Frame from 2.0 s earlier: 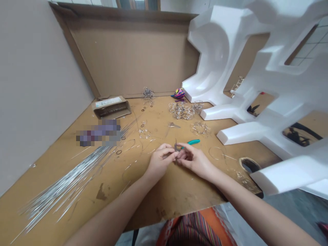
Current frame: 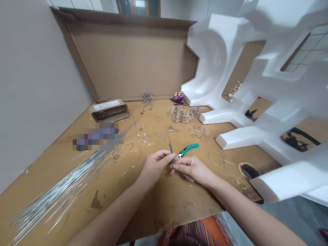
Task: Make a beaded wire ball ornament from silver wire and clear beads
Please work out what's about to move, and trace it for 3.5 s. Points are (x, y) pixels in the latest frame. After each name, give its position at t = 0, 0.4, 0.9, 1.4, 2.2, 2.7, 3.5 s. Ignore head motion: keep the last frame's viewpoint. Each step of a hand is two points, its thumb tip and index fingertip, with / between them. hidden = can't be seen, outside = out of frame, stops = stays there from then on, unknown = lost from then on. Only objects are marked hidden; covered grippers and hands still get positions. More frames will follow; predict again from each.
small bundle of short silver wires: (172, 152) (167, 156) (167, 155) (166, 155) (169, 160) stops
left hand: (175, 154)/(176, 159) (171, 152)/(167, 153) (171, 151)/(169, 153) (170, 152)/(168, 156) (174, 158)/(172, 162) stops
right hand: (172, 166)/(170, 175) (190, 172)/(183, 148) (194, 156)/(191, 152) (193, 160)/(186, 157) (192, 163)/(184, 161) (191, 162)/(189, 161) (182, 160)/(190, 162)

